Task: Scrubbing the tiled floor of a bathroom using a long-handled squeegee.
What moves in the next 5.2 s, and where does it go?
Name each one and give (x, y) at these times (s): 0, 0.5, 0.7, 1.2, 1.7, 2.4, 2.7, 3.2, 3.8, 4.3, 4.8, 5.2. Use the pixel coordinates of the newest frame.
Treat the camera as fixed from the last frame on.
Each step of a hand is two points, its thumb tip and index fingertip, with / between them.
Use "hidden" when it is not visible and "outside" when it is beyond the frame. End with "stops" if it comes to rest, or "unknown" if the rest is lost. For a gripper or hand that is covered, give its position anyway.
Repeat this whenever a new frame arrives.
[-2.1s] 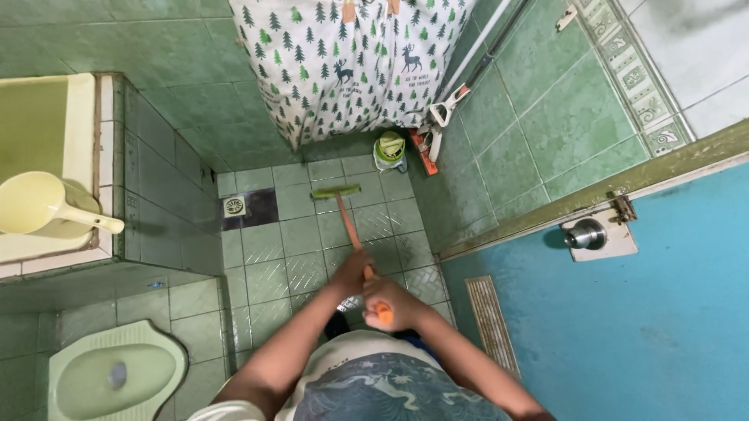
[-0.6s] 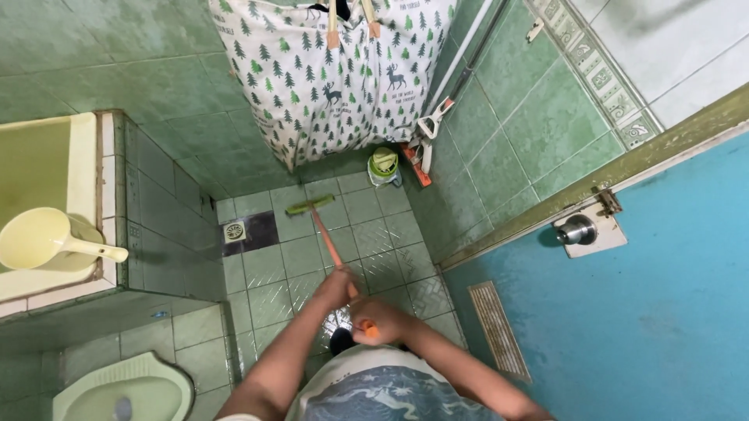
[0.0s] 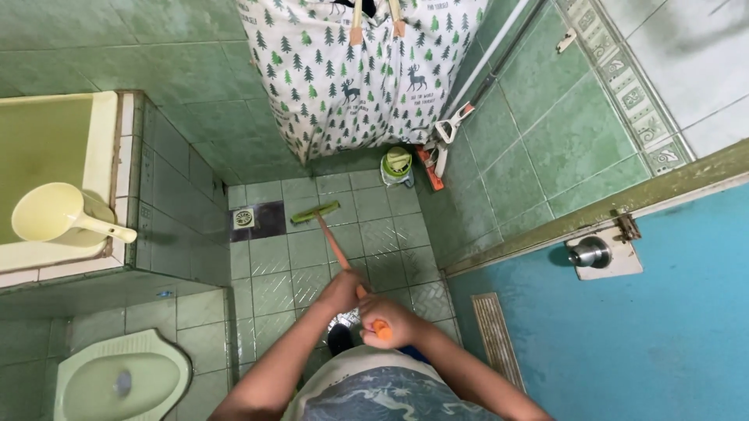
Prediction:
squeegee with orange handle and green head: (335, 247) (350, 234) (357, 234) (361, 228) (351, 229) (352, 237) (367, 244) (348, 241) (337, 249) (348, 259) (349, 265) (323, 260)
left hand: (367, 298)/(368, 297) (383, 286)/(376, 282) (396, 279)/(390, 279) (392, 277)/(390, 276) (384, 274)/(382, 274) (381, 280)/(380, 280) (406, 278)/(402, 278) (384, 277)/(382, 278) (376, 284)/(377, 285) (392, 280)/(389, 281) (396, 284)/(394, 288) (369, 287)/(368, 289)
right hand: (360, 334)/(378, 334) (387, 315)/(408, 309) (408, 310)/(428, 303) (415, 307)/(429, 297) (409, 305)/(422, 295) (418, 312)/(428, 300) (440, 309)/(453, 295) (417, 310)/(428, 298) (411, 318)/(420, 306) (429, 314)/(440, 300) (435, 314)/(445, 300) (404, 319)/(412, 304)

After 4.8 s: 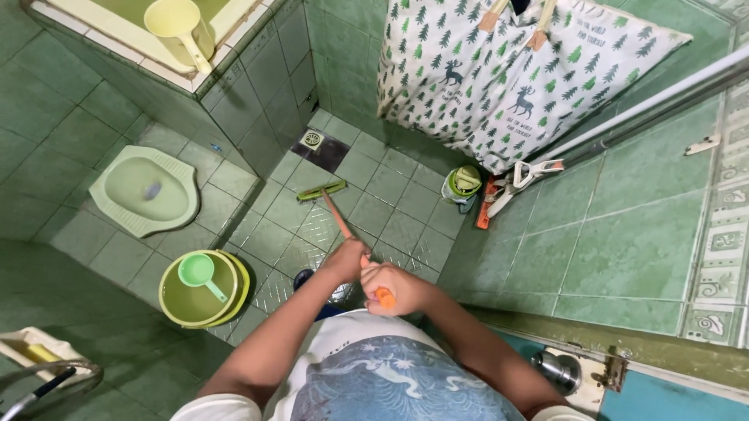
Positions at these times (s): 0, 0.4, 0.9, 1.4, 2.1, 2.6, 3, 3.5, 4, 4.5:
squeegee with orange handle and green head: (337, 216) (324, 199) (323, 208) (320, 213) (287, 212) (272, 195) (278, 204) (281, 212) (287, 194) (314, 198)
left hand: (368, 268)/(363, 269) (347, 253)/(345, 255) (353, 252)/(352, 255) (354, 263)/(350, 261) (316, 262)/(315, 267) (293, 261)/(289, 259) (310, 274)/(300, 262) (299, 267)/(293, 272) (286, 252)/(281, 253) (318, 260)/(312, 261)
right hand: (365, 305)/(383, 301) (343, 293)/(358, 286) (350, 291)/(368, 289) (345, 301)/(363, 296) (294, 304)/(311, 300) (253, 296)/(268, 294) (240, 299)/(257, 301) (239, 318)/(259, 317) (249, 293)/(263, 295) (262, 294)/(272, 294)

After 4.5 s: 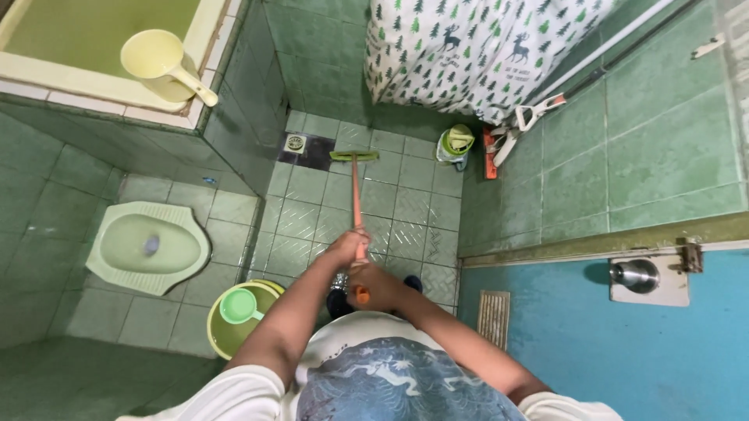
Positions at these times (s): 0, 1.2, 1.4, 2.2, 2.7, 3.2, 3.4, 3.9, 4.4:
squeegee with orange handle and green head: (357, 196) (390, 200) (391, 182) (417, 174) (443, 179) (458, 183) (453, 175) (458, 178) (442, 170)
left hand: (377, 253)/(371, 256) (405, 261)/(404, 258) (394, 231)/(391, 242) (413, 229)/(404, 228) (443, 245)/(438, 239) (453, 243)/(447, 244) (447, 246)/(446, 244) (455, 233)/(456, 237) (435, 234)/(440, 234)
right hand: (347, 300)/(355, 297) (389, 291)/(403, 296) (374, 272)/(392, 274) (400, 258)/(418, 261) (441, 263)/(461, 269) (465, 268)/(486, 270) (457, 267)/(474, 269) (475, 260)/(496, 258) (456, 261)/(473, 258)

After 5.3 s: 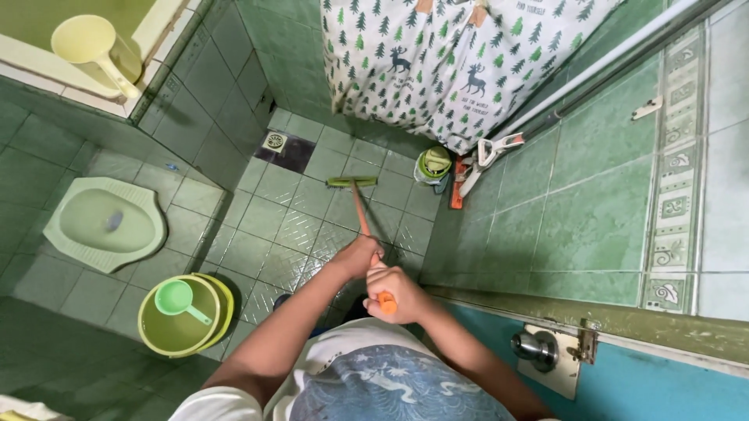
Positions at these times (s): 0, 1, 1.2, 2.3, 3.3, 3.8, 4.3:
squeegee with orange handle and green head: (360, 212) (326, 199) (315, 198) (286, 216) (297, 202) (307, 211) (312, 232)
left hand: (377, 264)/(374, 268) (339, 258)/(343, 261) (323, 257)/(324, 261) (302, 260)/(289, 274) (290, 257)/(293, 266) (305, 262)/(304, 272) (319, 297)/(313, 284)
right hand: (363, 303)/(383, 304) (327, 293)/(344, 293) (300, 297)/(319, 296) (257, 310)/(269, 317) (259, 288)/(272, 290) (271, 288)/(285, 294) (258, 319)/(273, 331)

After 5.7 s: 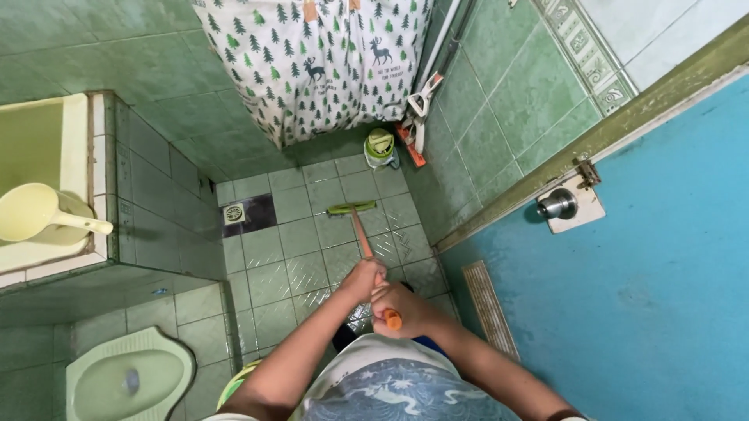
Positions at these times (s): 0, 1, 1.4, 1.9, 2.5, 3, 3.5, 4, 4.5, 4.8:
squeegee with orange handle and green head: (362, 235) (366, 222) (389, 241) (393, 237) (402, 226) (402, 227) (395, 238) (379, 242) (356, 229) (346, 248)
left hand: (385, 279)/(383, 282) (374, 273)/(378, 274) (403, 298)/(395, 294) (405, 297)/(399, 290) (405, 280)/(402, 281) (407, 280)/(409, 281) (405, 292)/(405, 293) (395, 287)/(398, 295) (372, 280)/(373, 279) (379, 299)/(377, 298)
right hand: (373, 321)/(393, 319) (356, 328)/(370, 327) (386, 334)/(406, 337) (389, 328)/(407, 333) (395, 317)/(413, 322) (397, 316)/(416, 323) (394, 337)/(411, 338) (380, 340)/(400, 341) (351, 328)/(372, 327) (367, 344)/(388, 343)

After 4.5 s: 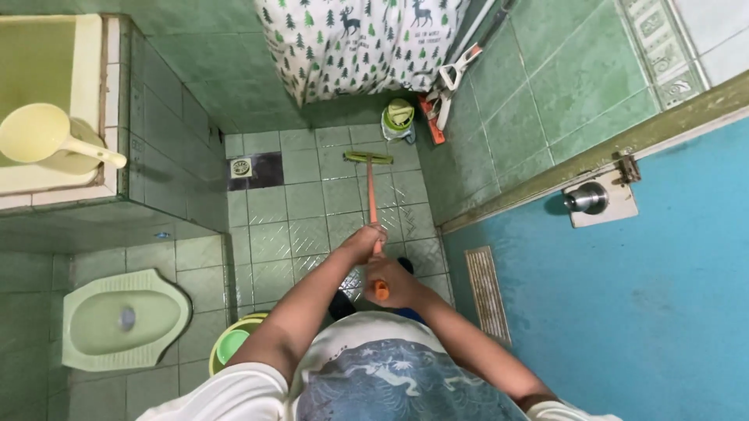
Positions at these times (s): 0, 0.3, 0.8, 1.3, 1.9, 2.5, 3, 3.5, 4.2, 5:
squeegee with orange handle and green head: (372, 195) (359, 212) (345, 192) (348, 183) (375, 193) (360, 166) (382, 185) (350, 171) (348, 172) (348, 178)
left hand: (379, 248)/(381, 248) (385, 268)/(383, 267) (367, 248)/(366, 247) (370, 246)/(373, 240) (412, 240)/(408, 249) (377, 216)/(381, 216) (417, 220)/(417, 223) (382, 220)/(381, 219) (385, 210)/(379, 205) (383, 220)/(383, 216)
right hand: (359, 292)/(380, 294) (374, 310)/(394, 311) (355, 293)/(372, 292) (358, 283)/(378, 278) (420, 281)/(436, 274) (401, 256)/(412, 248) (451, 253)/(467, 241) (406, 249)/(418, 238) (410, 240)/(421, 229) (417, 255)/(428, 243)

